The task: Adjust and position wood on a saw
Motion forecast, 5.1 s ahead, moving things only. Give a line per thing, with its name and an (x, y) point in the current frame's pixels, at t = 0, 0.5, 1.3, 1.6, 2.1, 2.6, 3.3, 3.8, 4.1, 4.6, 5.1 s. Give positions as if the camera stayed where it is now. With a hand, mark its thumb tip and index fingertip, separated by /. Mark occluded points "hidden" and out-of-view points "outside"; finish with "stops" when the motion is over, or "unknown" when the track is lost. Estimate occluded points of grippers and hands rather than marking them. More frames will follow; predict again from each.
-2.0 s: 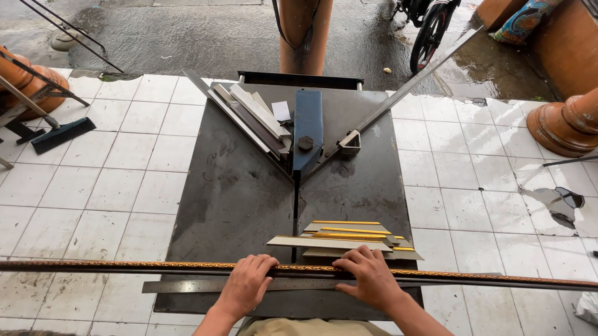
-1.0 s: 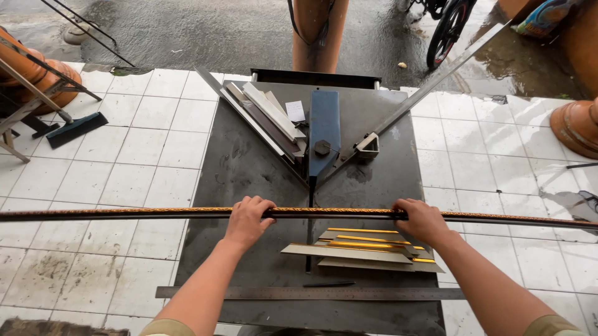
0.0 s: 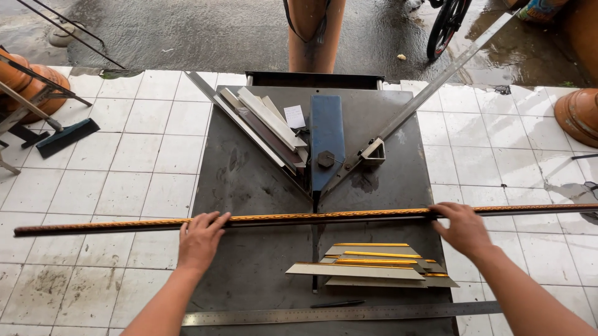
long black and gold moulding strip: (313, 218) (336, 213) (371, 214) (379, 216) (381, 214) (355, 217) stops
short grey mitred piece with gold edge: (371, 249) (371, 249) (371, 249) (371, 249) (364, 248) (320, 213) (245, 200) (247, 201) (242, 202) (370, 245) (384, 247)
left hand: (221, 232)/(228, 214) (275, 217)/(278, 205) (305, 221)/(306, 213) (268, 221)/(270, 216) (270, 216)/(272, 215) (281, 242)/(271, 215) (286, 246)/(271, 216) (284, 247)/(274, 216) (287, 249)/(270, 216) (285, 255)/(272, 219) (285, 254)/(272, 219)
right hand: (432, 224)/(430, 207) (421, 224)/(418, 212) (405, 222)/(400, 209) (393, 226)/(391, 209) (371, 250)/(372, 243) (341, 220)/(337, 214) (259, 199)/(251, 195) (254, 206)/(254, 194) (258, 204)/(257, 199) (394, 244)/(384, 238) (367, 282)/(364, 269)

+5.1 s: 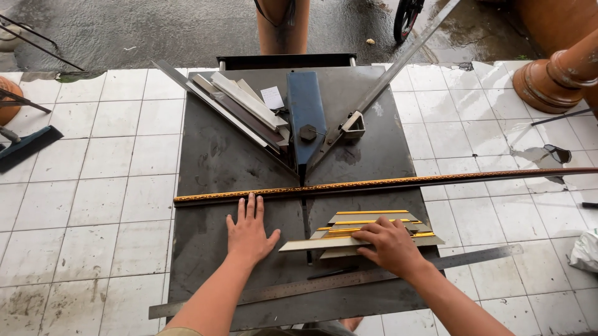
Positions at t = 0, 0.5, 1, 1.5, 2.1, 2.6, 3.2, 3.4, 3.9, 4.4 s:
long black and gold moulding strip: (383, 184) (383, 184) (383, 184) (383, 184) (383, 184) (383, 184) (383, 184) (383, 184) (354, 189) (357, 189)
longer grey mitred piece with gold edge: (341, 243) (308, 204) (228, 176) (238, 185) stops
left hand: (277, 231)/(260, 199) (278, 225)/(259, 194) (275, 226)/(258, 200) (268, 226)/(254, 199) (269, 228)/(256, 199) (271, 230)/(256, 198) (268, 227)/(259, 202) (252, 208)/(255, 197) (248, 204)/(254, 201) (246, 203)/(252, 202)
right hand: (360, 249)/(356, 237) (334, 216)/(330, 208) (241, 186)/(230, 173) (257, 189)/(249, 182) (252, 189)/(244, 185) (252, 188)/(243, 185) (251, 196)/(246, 183) (247, 191)/(244, 179) (250, 198)/(248, 185) (353, 183)/(353, 182)

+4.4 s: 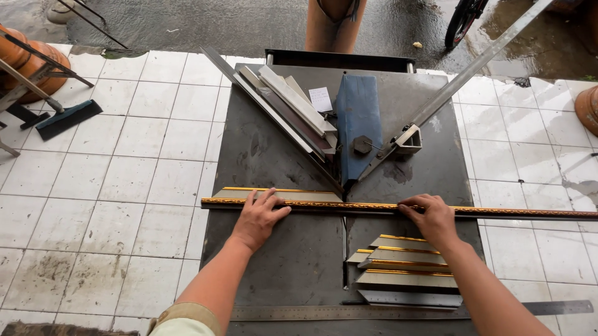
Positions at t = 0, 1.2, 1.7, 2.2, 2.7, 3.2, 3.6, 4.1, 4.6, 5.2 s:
long black and gold moulding strip: (397, 209) (388, 200) (388, 201) (395, 180) (407, 199) (481, 208) (478, 207) (488, 207) (510, 208) (501, 208)
longer grey mitred piece with gold edge: (278, 194) (263, 182) (263, 183) (267, 162) (266, 182) (267, 185) (267, 185) (272, 197) (399, 271) (422, 276)
short black and gold moulding piece: hidden hidden hidden hidden hidden (266, 244) (253, 271) stops
left hand: (281, 212)/(287, 212) (263, 199)/(267, 200) (263, 200)/(268, 202) (265, 179)/(268, 183) (266, 201)/(276, 194) (268, 252)/(279, 242) (267, 280)/(271, 264) (268, 206)/(283, 187) (397, 275)/(414, 270) (275, 276)/(284, 265)
right hand: (400, 207)/(400, 205) (381, 199)/(381, 194) (381, 201)/(383, 197) (380, 179)/(384, 177) (381, 198)/(385, 196) (380, 201)/(384, 198) (380, 198)/(382, 198) (382, 200)/(386, 197) (380, 198)/(392, 199) (379, 198)/(388, 202)

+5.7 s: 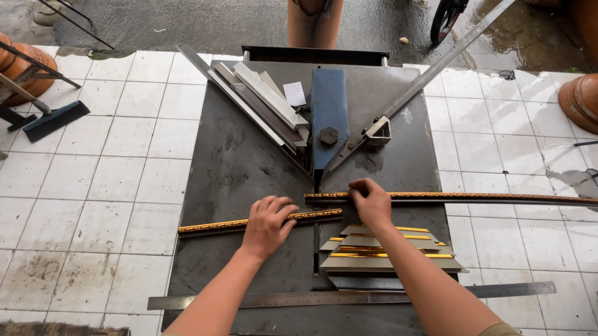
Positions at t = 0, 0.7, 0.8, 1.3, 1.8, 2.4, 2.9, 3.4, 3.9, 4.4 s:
long black and gold moulding strip: (448, 198) (437, 195) (432, 192) (411, 190) (397, 194) (394, 193) (389, 193) (385, 193) (374, 192) (369, 191)
short black and gold moulding piece: (262, 222) (264, 222) (264, 222) (264, 222) (257, 204) (274, 203) (271, 203) (263, 199) (238, 192) (234, 192)
left hand: (294, 223)/(295, 208) (289, 202)/(288, 197) (281, 198)/(280, 192) (276, 209)/(275, 200) (284, 209)/(288, 205) (297, 212)/(301, 202) (293, 210)/(297, 203) (286, 207)/(288, 202) (259, 199)/(259, 196) (256, 199)/(257, 196)
right hand: (349, 192)/(349, 186) (353, 187)/(347, 175) (363, 189)/(358, 179) (407, 191)/(407, 184) (378, 196)/(377, 192) (377, 193)/(377, 191) (367, 196)/(369, 194) (359, 194)/(361, 192) (352, 193)/(350, 186) (360, 192)/(358, 188)

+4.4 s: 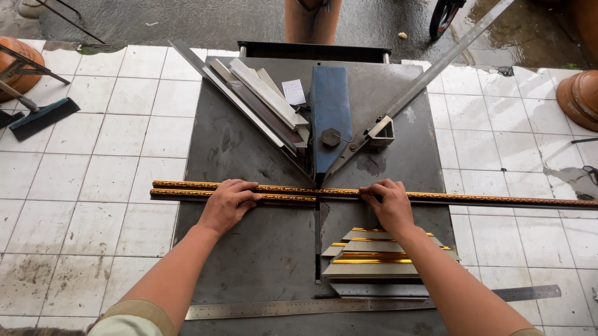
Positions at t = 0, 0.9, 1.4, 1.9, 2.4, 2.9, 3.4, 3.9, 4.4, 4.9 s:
long black and gold moulding strip: (374, 195) (378, 194) (373, 196) (454, 205) (458, 202) (446, 208) (445, 207) (413, 206) (382, 203) (371, 202)
short black and gold moulding piece: (234, 197) (236, 199) (236, 199) (238, 198) (236, 203) (238, 224) (238, 225) (238, 225) (239, 215) (236, 213)
short black and gold moulding piece: hidden hidden hidden (239, 188) (237, 193) (238, 214) (238, 215) (238, 215) (239, 206) (236, 203)
left hand: (256, 204)/(257, 201) (258, 204)/(258, 202) (258, 207)/(258, 203) (260, 205)/(260, 202) (258, 211)/(259, 206) (270, 234)/(273, 224) (295, 206)/(296, 205) (254, 207)/(255, 197) (271, 223)/(275, 215) (269, 222)/(273, 215)
right hand: (364, 197)/(362, 192) (365, 197)/(367, 195) (365, 198)/(367, 195) (364, 199)/(366, 196) (366, 197)/(366, 194) (338, 207)/(343, 202) (353, 210)/(352, 205) (383, 203)/(386, 198) (348, 204)/(353, 199) (328, 202)/(339, 194)

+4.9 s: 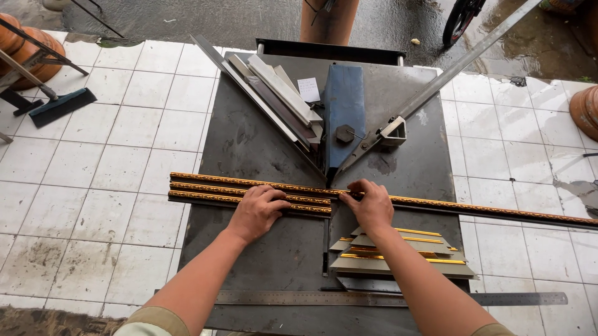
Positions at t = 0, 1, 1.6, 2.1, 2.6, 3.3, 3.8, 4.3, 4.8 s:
long black and gold moulding strip: (383, 200) (386, 200) (386, 196) (384, 197) (460, 194) (465, 211) (455, 211) (440, 212) (419, 212)
short black and gold moulding piece: (249, 203) (247, 201) (248, 194) (249, 194) (250, 182) (246, 200) (245, 218) stops
short black and gold moulding piece: (249, 194) (248, 192) (248, 185) (249, 186) (251, 173) (247, 191) (245, 209) stops
short black and gold moulding piece: hidden hidden hidden hidden (252, 165) (248, 183) (246, 200) stops
left hand: (281, 214)/(286, 207) (280, 212)/(279, 207) (279, 205)/(279, 199) (279, 205)/(280, 199) (281, 193)/(280, 186) (279, 210)/(278, 204) (278, 230)/(279, 223) stops
right hand: (340, 197)/(351, 191) (360, 199)/(360, 194) (376, 195)/(378, 189) (376, 197)/(379, 192) (374, 184)/(377, 180) (372, 200)/(377, 197) (348, 204)/(367, 200) (367, 201)/(369, 197) (369, 207)/(374, 201)

